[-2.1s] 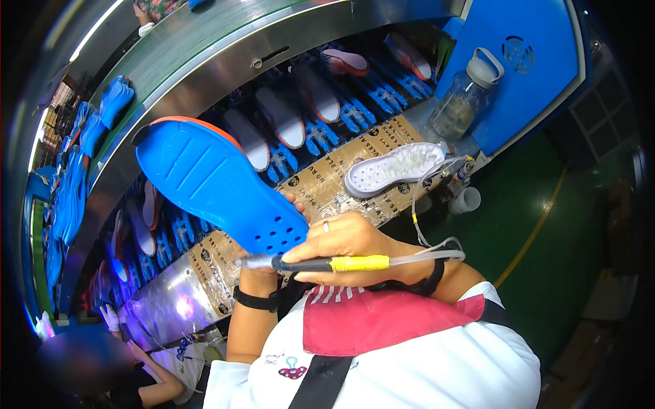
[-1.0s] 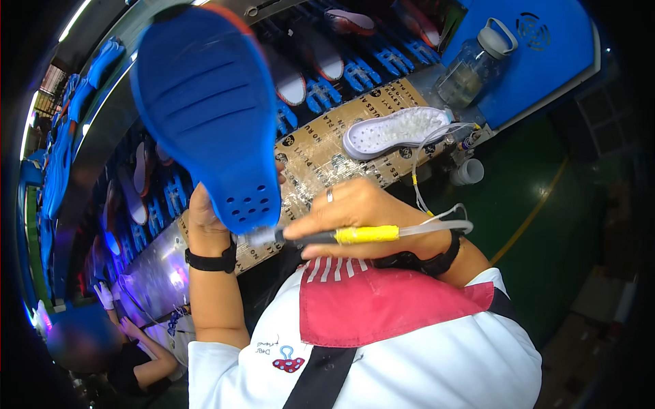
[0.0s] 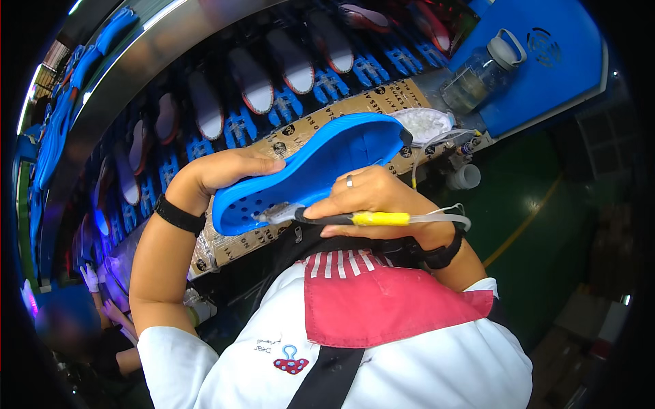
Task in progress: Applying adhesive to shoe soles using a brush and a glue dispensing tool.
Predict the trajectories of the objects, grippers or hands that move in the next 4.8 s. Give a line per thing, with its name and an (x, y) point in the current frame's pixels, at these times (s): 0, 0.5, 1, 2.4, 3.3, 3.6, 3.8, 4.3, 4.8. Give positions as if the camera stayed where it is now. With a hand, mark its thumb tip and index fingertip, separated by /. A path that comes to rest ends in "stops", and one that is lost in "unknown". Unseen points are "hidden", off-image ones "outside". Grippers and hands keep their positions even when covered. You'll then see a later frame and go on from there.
blue shoe sole with orange trim: (312, 172) (282, 159) (275, 184) (220, 115) (145, 124) (131, 123) (139, 116) (254, 125) (269, 173)
glue brush with yellow-taped handle and tube: (336, 218) (365, 208) (366, 183) (259, 241) (285, 233) (288, 229) (288, 260) (291, 255) (304, 267)
left hand: (281, 161)/(283, 182) (259, 162)/(282, 169) (240, 183)/(279, 173) (185, 181)/(252, 116) (121, 193)/(154, 108) (105, 203)/(147, 107) (104, 203)/(158, 104) (180, 141)/(221, 127) (215, 146)/(252, 146)
right hand: (329, 241)/(316, 222) (355, 222)/(346, 202) (356, 198)/(349, 176) (244, 239)/(234, 214) (268, 259)/(249, 227) (273, 258)/(250, 229) (278, 277)/(256, 253) (279, 269)/(264, 256) (293, 271)/(278, 260)

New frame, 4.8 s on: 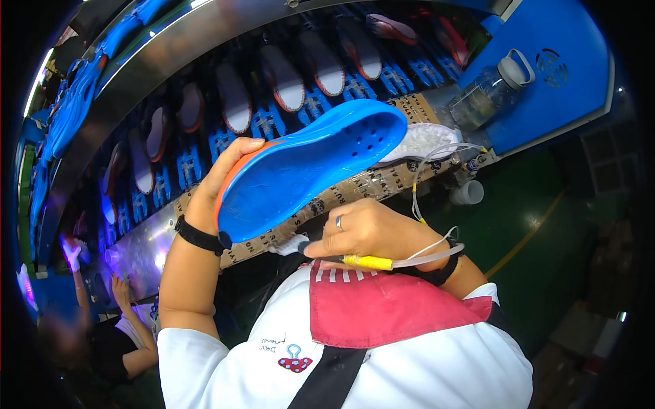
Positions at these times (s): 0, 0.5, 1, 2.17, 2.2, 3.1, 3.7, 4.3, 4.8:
blue shoe sole with orange trim: (305, 169) (287, 182) (277, 184) (289, 164) (287, 163) (280, 167) outside outside outside
blue shoe sole with orange trim: (146, 8) (146, 8) (146, 8) (146, 8) (146, 8) (146, 8) (146, 8) (146, 8) outside
glue brush with yellow-taped handle and tube: (336, 257) (334, 243) (337, 252) (334, 231) (333, 230) (362, 210) (472, 208) (507, 224) (484, 206)
left hand: (256, 137)/(289, 142) (241, 148)/(269, 153) (233, 150)/(261, 157) (251, 192)/(276, 166) (248, 193)/(275, 167) (227, 192)/(268, 166) outside outside outside
right hand: (324, 261)/(313, 249) (325, 254)/(316, 244) (329, 255)/(318, 241) (326, 205)/(282, 167) (328, 202)/(280, 166) (357, 199)/(344, 133) (458, 204)/(477, 152) (497, 219)/(519, 180) (472, 204)/(484, 156)

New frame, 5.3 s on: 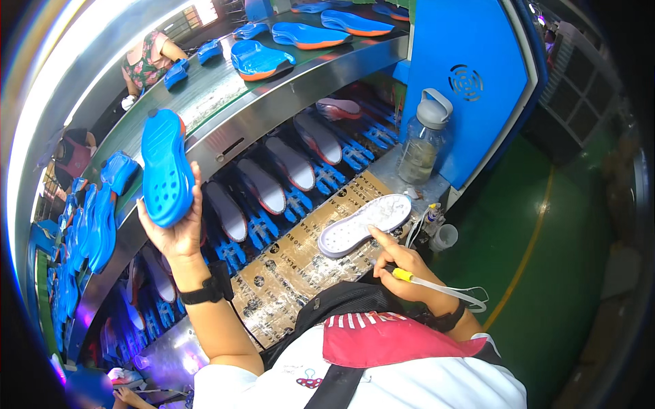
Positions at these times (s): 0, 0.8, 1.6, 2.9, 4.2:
blue shoe sole with orange trim: (167, 167) (206, 202) (209, 250) (256, 246) (212, 230)
glue brush with yellow-taped handle and tube: (396, 271) (303, 296) (375, 257) (317, 331) (309, 348)
left hand: (146, 194)/(168, 163) (209, 261)/(232, 228) (205, 284)/(237, 244) (260, 288)/(291, 262) (204, 274)/(256, 255)
right hand: (386, 273)/(372, 227) (299, 298)/(265, 246) (356, 262)/(362, 231) (299, 325)/(288, 316) (301, 362)/(283, 343)

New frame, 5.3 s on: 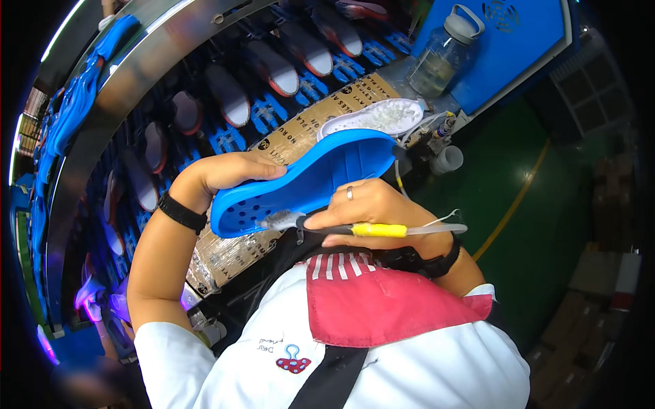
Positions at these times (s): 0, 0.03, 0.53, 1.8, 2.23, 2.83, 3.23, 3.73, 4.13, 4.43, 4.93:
blue shoe sole with orange trim: (307, 182) (307, 182) (268, 145) (281, 103) (249, 109) (222, 106) (233, 130) (260, 115) (248, 126) (234, 131) (200, 121)
glue brush with yellow-taped handle and tube: (338, 227) (335, 226) (355, 215) (262, 209) (257, 234) (275, 233) (288, 209) (243, 227) (252, 229) (265, 213) (279, 258)
left hand: (284, 170)/(289, 183) (283, 170)/(288, 184) (252, 164)/(270, 163) (237, 172)/(267, 149) (210, 179)/(270, 127) (185, 181)/(240, 119) (196, 181)/(247, 132) (215, 184)/(250, 151) (209, 194)/(246, 161) (198, 192)/(239, 155) (167, 195)/(217, 124)
right hand: (331, 252)/(317, 233) (329, 249)/(316, 230) (347, 232)/(336, 212) (257, 192)/(259, 178) (252, 231)/(243, 208) (262, 247)/(252, 224) (262, 210)/(259, 183) (236, 207)/(250, 201) (248, 217)/(239, 195) (253, 226)/(241, 206) (270, 272)/(254, 247)

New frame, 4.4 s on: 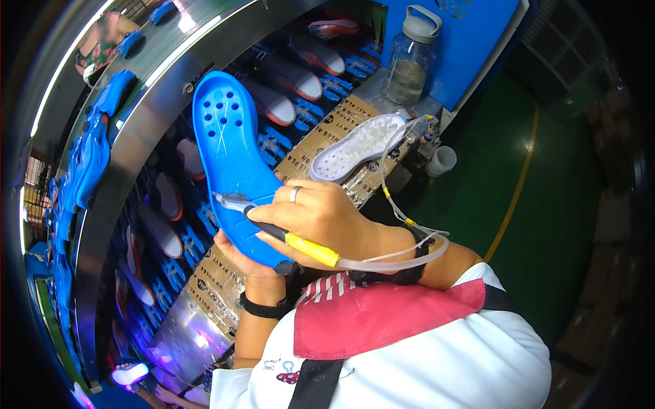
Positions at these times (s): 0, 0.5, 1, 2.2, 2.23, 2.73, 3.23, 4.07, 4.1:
blue shoe sole with orange trim: (238, 172) (208, 166) (188, 164) (309, 209) (310, 209) (290, 224) (296, 215) outside outside
glue brush with yellow-taped handle and tube: (276, 232) (295, 270) (308, 266) (316, 275) (315, 275) (336, 272) (346, 213) (453, 184) (453, 183)
left hand: (216, 230)/(247, 194) (189, 231)/(223, 167) (172, 240)/(205, 166) (240, 201)/(266, 201) (241, 201)/(267, 201) (229, 208)/(252, 209) (236, 229)/(269, 217) (166, 15)/(187, 16) (166, 13)/(188, 15)
right hand: (269, 246)/(255, 228) (289, 283)/(272, 263) (295, 285)/(275, 263) (315, 287)/(298, 284) (313, 285)/(297, 284) (332, 280)/(315, 279) (334, 226)/(326, 212) (442, 189)/(441, 169) (445, 190)/(442, 170)

